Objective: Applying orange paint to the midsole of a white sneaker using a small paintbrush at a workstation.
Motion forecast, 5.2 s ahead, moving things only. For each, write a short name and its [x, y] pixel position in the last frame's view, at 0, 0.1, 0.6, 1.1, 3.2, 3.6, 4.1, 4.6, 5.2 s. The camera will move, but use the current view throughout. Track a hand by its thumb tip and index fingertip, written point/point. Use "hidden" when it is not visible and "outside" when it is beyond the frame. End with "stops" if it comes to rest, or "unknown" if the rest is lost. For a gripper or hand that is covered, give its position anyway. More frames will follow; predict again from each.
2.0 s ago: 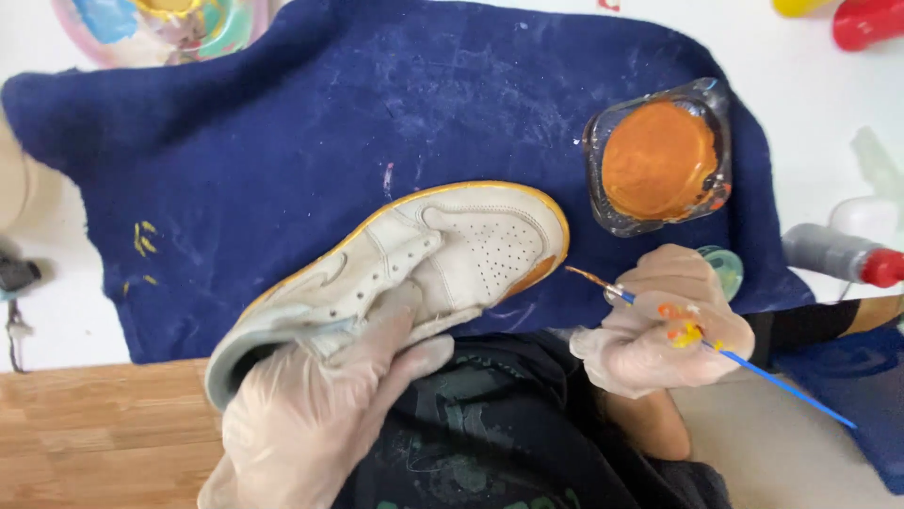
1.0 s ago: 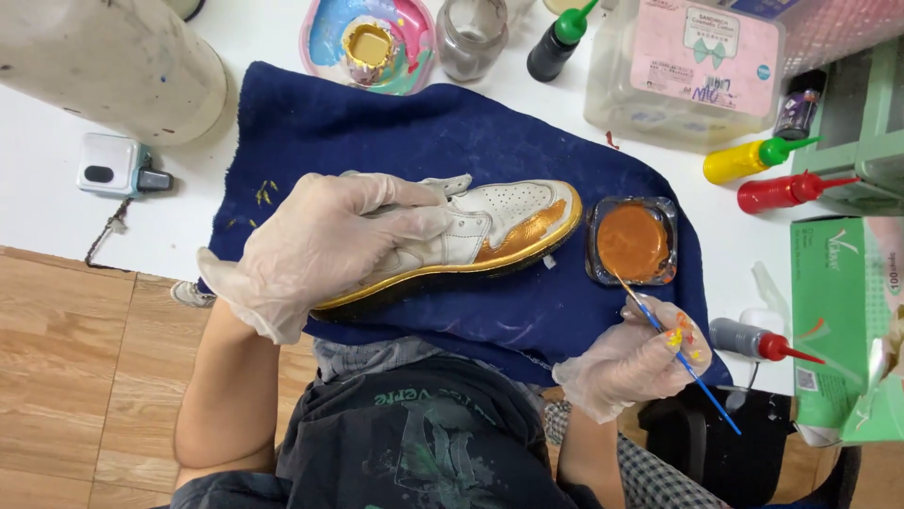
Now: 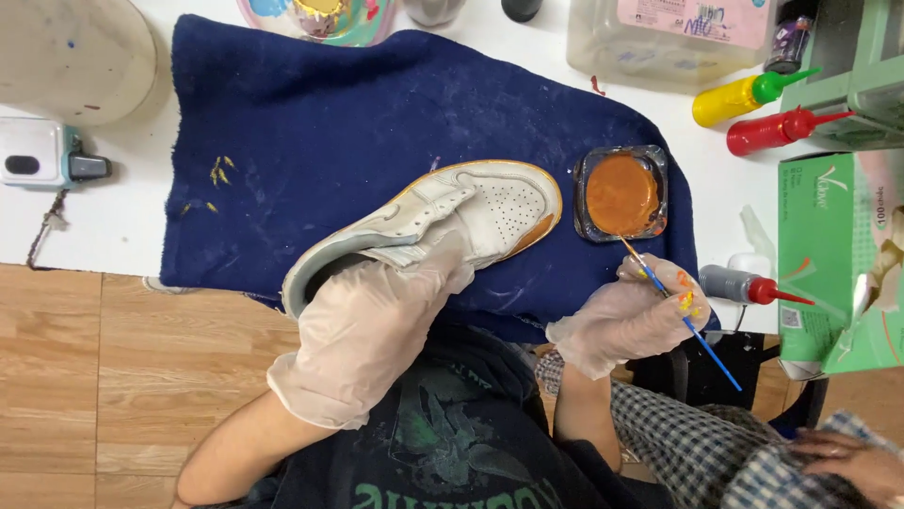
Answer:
white sneaker with orange paint: [421, 233] [422, 233] [405, 216] [415, 211] [450, 222] [462, 217] [461, 222] stops
small blue paintbrush: [681, 312] [680, 312] [684, 314] [684, 310] [676, 285] [673, 276] [682, 289] [629, 317] [615, 312]
left hand: [460, 259]/[445, 224] [465, 272]/[452, 226] [422, 200]/[434, 184] [428, 204]/[438, 184] [445, 322]/[397, 222] [464, 260]/[447, 209] [465, 267]/[449, 211] [452, 276]/[444, 216] [455, 273]/[447, 213]
right hand: [673, 298]/[675, 282] [664, 302]/[682, 287] [689, 294]/[665, 280] [688, 292]/[652, 282] [654, 237]/[657, 235] [646, 223]/[647, 232] [661, 231]/[650, 239] [615, 288]/[598, 278] [597, 286]/[586, 268]

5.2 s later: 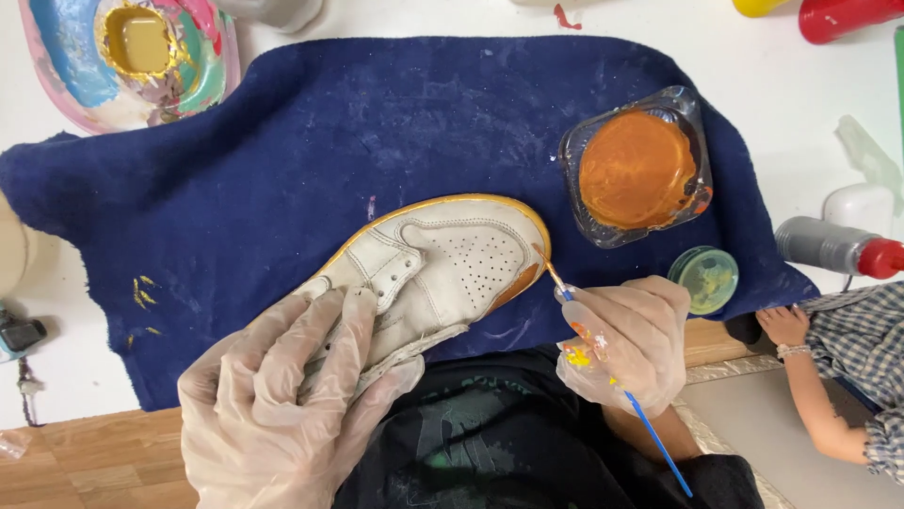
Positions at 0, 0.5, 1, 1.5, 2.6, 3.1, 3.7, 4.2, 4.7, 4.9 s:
right hand: [587, 345]/[572, 313] [581, 343]/[581, 330] [565, 345]/[564, 320] [566, 343]/[569, 324] [571, 338]/[569, 335] [575, 357]/[585, 342] [584, 355]/[584, 336] [570, 349]/[570, 333] [567, 344]/[567, 324] [571, 345]/[571, 333]

